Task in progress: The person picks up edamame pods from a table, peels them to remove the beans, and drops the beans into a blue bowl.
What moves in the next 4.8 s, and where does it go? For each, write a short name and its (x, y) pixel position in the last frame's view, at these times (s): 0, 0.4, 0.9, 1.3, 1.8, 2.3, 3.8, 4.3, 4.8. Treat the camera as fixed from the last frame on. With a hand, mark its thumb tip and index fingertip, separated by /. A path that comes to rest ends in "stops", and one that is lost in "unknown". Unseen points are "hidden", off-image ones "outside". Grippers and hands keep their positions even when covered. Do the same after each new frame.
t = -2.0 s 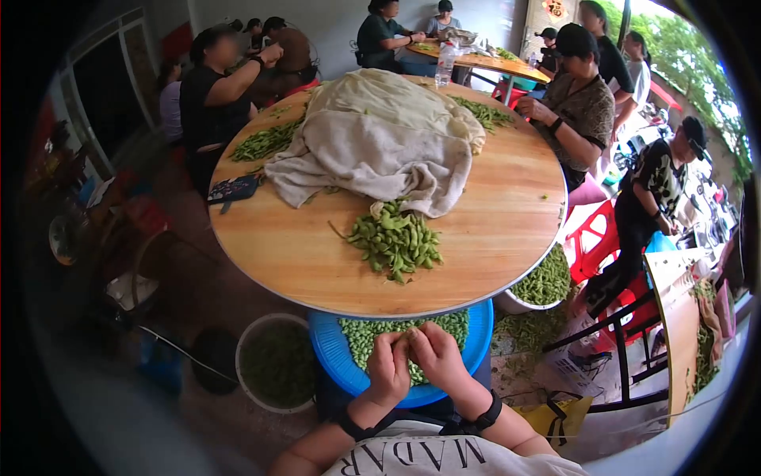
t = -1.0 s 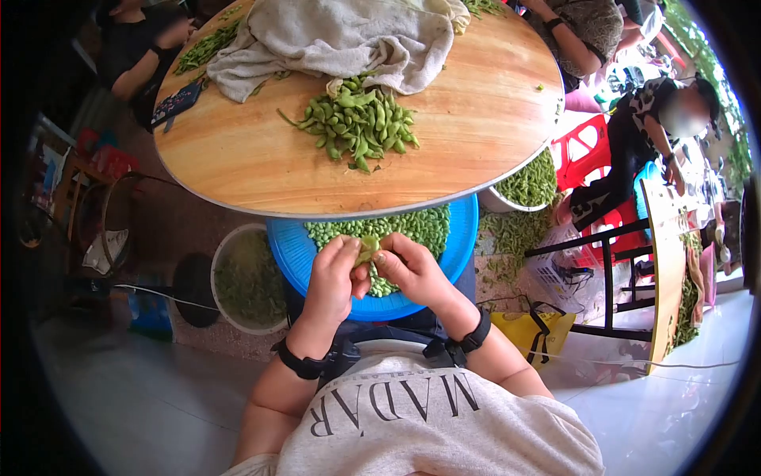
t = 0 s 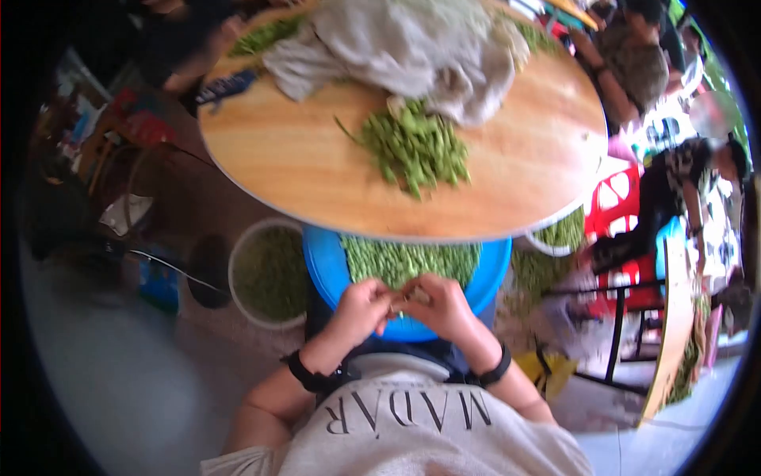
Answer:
green edamame pod: (396, 297) (396, 304) (313, 274) hidden hidden hidden hidden hidden hidden
green edamame pod: hidden hidden hidden (463, 173) (458, 245) (434, 261) (408, 285) hidden hidden
left hand: (396, 294)/(392, 300) (394, 307)/(396, 312) (298, 278)/(301, 270) (331, 255)/(330, 237) (444, 254)/(446, 241) (428, 269)/(427, 258) (402, 289)/(405, 289) (292, 267)/(290, 257) (432, 219)/(433, 211)
right hand: (399, 307)/(407, 294) (403, 316)/(407, 303) (441, 281)/(441, 271) (470, 185)/(475, 178) (475, 241)/(471, 240) (446, 247)/(431, 271) (411, 297)/(413, 277) (450, 200)/(464, 200) (437, 227)/(443, 212)

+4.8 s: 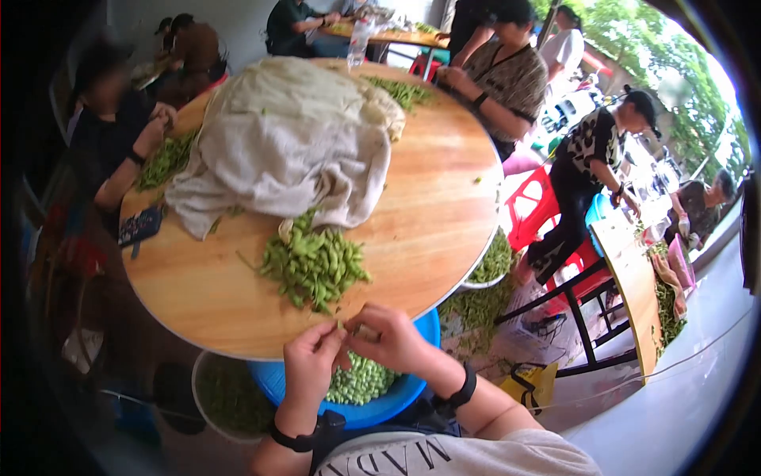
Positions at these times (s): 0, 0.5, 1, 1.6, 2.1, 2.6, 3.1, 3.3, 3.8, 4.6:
green edamame pod: (341, 327) (346, 361) (343, 374) (339, 386) (345, 392) hidden hidden hidden hidden hidden
green edamame pod: hidden hidden hidden hidden hidden hidden (352, 274) (353, 292) (349, 341) (343, 365)
left hand: (342, 333)/(342, 324) (348, 370)/(347, 362) (343, 380)/(340, 376) (327, 377)/(334, 382) (342, 396)/(348, 393) (241, 388)/(229, 369) (341, 309)/(345, 285) (342, 295)/(347, 282) (346, 349)/(341, 341) (343, 374)/(334, 371)
right hand: (348, 339)/(349, 325) (349, 355)/(354, 368) (347, 372)/(345, 383) (343, 400)/(357, 390) (352, 401)/(351, 389) (361, 277)/(366, 269) (370, 281)/(360, 267) (367, 293)/(359, 279) (364, 323)/(361, 348) (350, 354)/(353, 369)

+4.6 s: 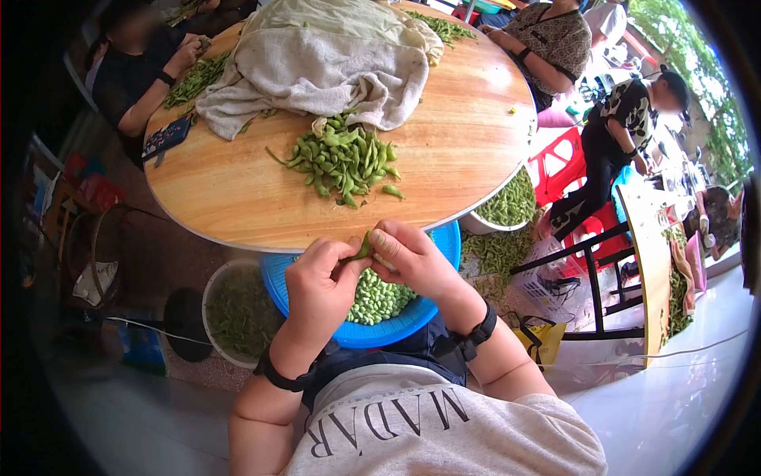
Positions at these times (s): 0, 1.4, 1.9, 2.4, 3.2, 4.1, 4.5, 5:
green edamame pod: (364, 248) (369, 288) (365, 296) (361, 305) (285, 291) hidden hidden hidden
green edamame pod: (392, 192) (392, 192) (392, 192) (392, 192) (392, 192) (337, 267) (350, 290) (349, 291)
left hand: (363, 259)/(353, 252) (364, 290)/(367, 292) (358, 299)/(357, 290) (351, 312)/(345, 302) (274, 293)/(275, 286) (335, 278)/(334, 267) (344, 296)/(342, 292) (346, 297)/(341, 293)
right hand: (373, 233)/(373, 255) (377, 289)/(371, 281) (370, 303)/(375, 295) (378, 307)/(381, 297) (399, 221)/(404, 212) (366, 243)/(355, 271) (350, 272)/(346, 297) (348, 280)/(346, 302)

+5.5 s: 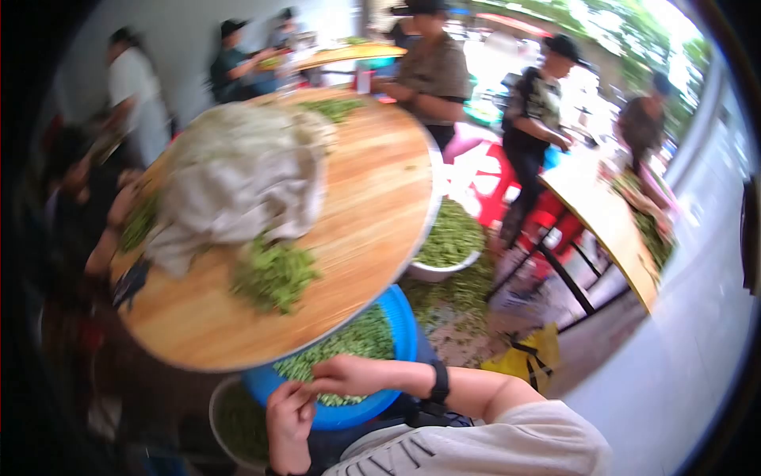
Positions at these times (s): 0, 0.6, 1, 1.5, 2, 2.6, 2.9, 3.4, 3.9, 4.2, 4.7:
green edamame pod: (304, 388) (323, 396) (319, 388) hidden hidden hidden hidden hidden hidden hidden hidden
green edamame pod: hidden hidden hidden hidden (278, 289) (310, 347) (306, 349) (310, 361) (313, 381) (316, 381) (239, 399)
left hand: (304, 385)/(306, 388) (318, 392)/(326, 390) (308, 390)/(310, 389) (256, 395)/(253, 388) (280, 312)/(269, 289) (312, 357)/(303, 348) (308, 356)/(301, 350) (299, 359)/(305, 361) (315, 381)/(323, 382) (313, 378)/(321, 383) (244, 404)/(234, 396)
right hand: (310, 388)/(326, 386) (324, 396)/(327, 386) (324, 385)/(319, 377) (261, 269)/(265, 264) (284, 279)/(283, 281) (311, 329)/(314, 356) (306, 338)/(321, 356) (310, 362)/(324, 366) (317, 380)/(318, 368) (320, 381)/(321, 367) (329, 313)/(324, 297)

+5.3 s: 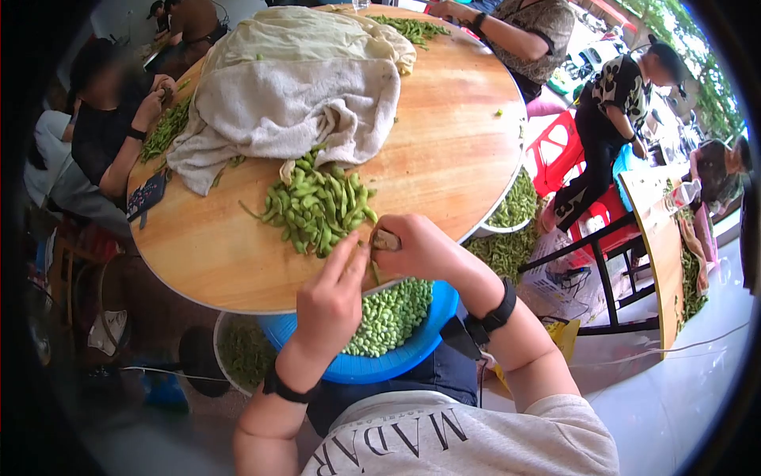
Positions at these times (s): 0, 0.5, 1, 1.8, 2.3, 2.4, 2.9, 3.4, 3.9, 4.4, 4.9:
green edamame pod: (371, 219) (345, 255) (355, 301) (354, 318) (356, 318) (355, 322) (346, 368) hidden hidden hidden hidden
green edamame pod: (376, 273) (376, 273) (376, 273) (376, 273) (376, 273) (376, 273) (376, 273) (377, 272) (357, 307) (347, 330) (346, 346)
left hand: (356, 273)/(367, 249) (347, 268)/(348, 262) (350, 308)/(351, 298) (358, 327)/(361, 318) (358, 325)/(359, 317) (355, 325)/(359, 326) (342, 360)/(343, 365) (261, 353)/(250, 335) (353, 316)/(353, 301) (350, 341)/(343, 334) (353, 349)/(343, 346)
right hand: (379, 255)/(381, 241) (381, 234)/(372, 251) (357, 296)/(366, 315) (361, 311)/(362, 329) (361, 314)/(363, 329) (359, 319)/(366, 335) (352, 375)/(354, 356) (386, 290)/(390, 271) (389, 325)/(386, 304) (356, 314)/(355, 339) (349, 331)/(360, 345)

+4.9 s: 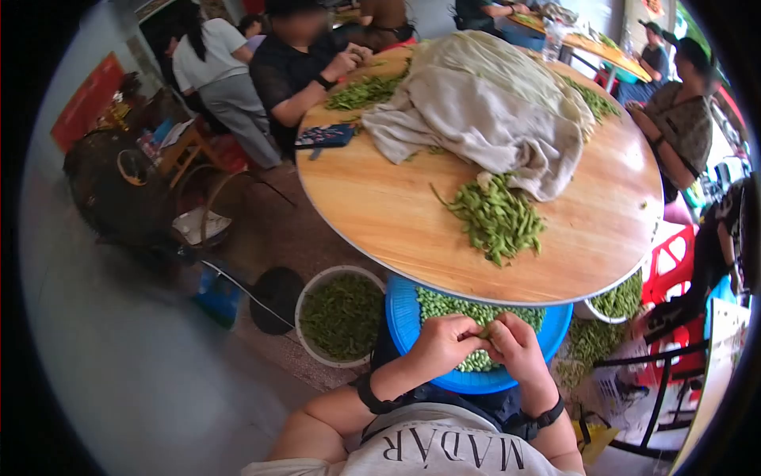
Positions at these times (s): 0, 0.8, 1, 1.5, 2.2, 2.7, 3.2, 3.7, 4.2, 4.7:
green edamame pod: (485, 333) (481, 339) (483, 336) (483, 341) (482, 344) (488, 338) (485, 345) (462, 327) hidden hidden
green edamame pod: hidden hidden hidden hidden hidden hidden hidden hidden (540, 215) (522, 291)
left hand: (485, 339)/(478, 333) (482, 344)/(482, 333) (481, 338)/(485, 336) (481, 348)/(485, 342) (481, 344)/(484, 349) (476, 338)/(479, 344) (480, 346)/(479, 352) (455, 327)/(457, 327) (412, 305)/(415, 290) (515, 304)/(516, 295)
right hand: (493, 322)/(493, 338) (489, 328)/(490, 344) (489, 332)/(491, 344) (489, 335)/(489, 347) (487, 338)/(488, 351) (481, 350)/(486, 333) (488, 348)/(488, 340) (503, 335)/(506, 326) (544, 218)/(552, 224) (553, 283)/(537, 291)

